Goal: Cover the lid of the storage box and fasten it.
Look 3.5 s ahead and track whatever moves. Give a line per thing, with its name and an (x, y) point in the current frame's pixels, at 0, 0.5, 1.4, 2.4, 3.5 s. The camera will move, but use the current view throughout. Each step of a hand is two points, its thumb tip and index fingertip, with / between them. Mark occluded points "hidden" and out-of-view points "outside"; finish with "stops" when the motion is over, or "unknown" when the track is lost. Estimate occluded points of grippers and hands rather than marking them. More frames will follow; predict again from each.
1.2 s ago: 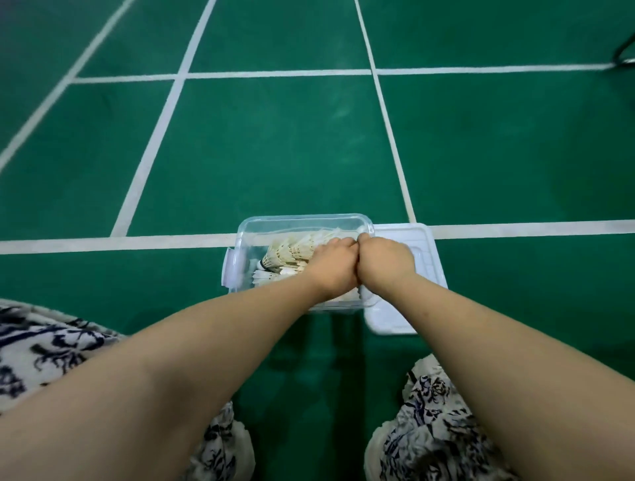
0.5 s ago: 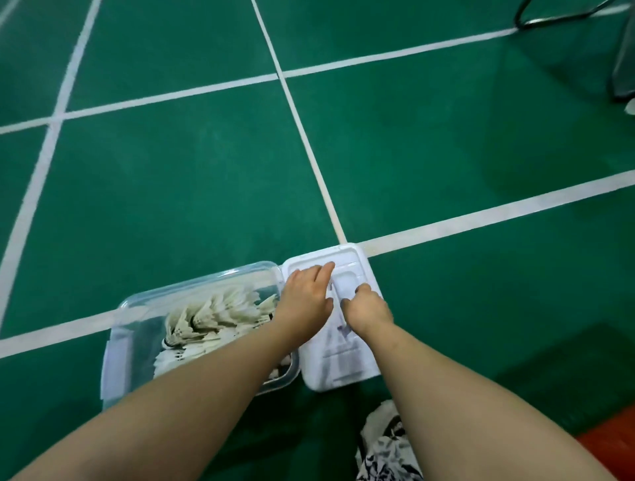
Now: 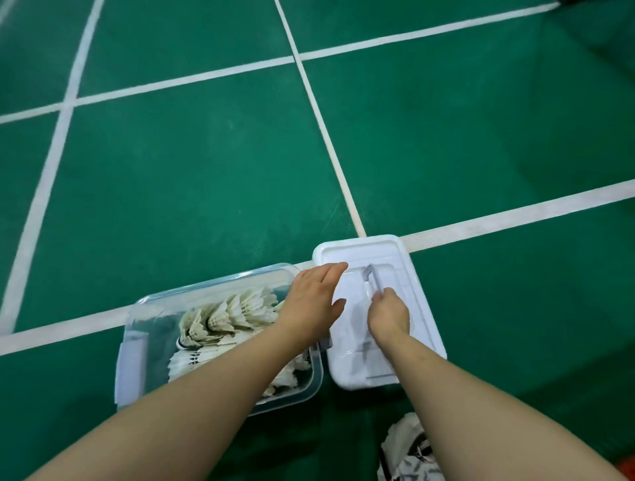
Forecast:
white storage box lid with gray handle: (377, 311) (344, 254) (216, 357) (219, 347) (229, 340)
left hand: (346, 292)/(345, 254) (249, 322)/(247, 301) (120, 384)/(126, 347) (150, 357)/(98, 354) (146, 354)/(143, 361)
right hand: (382, 290)/(380, 300) (333, 210)/(351, 239) (187, 343)/(216, 349) (259, 320)/(279, 273) (303, 308)/(317, 309)

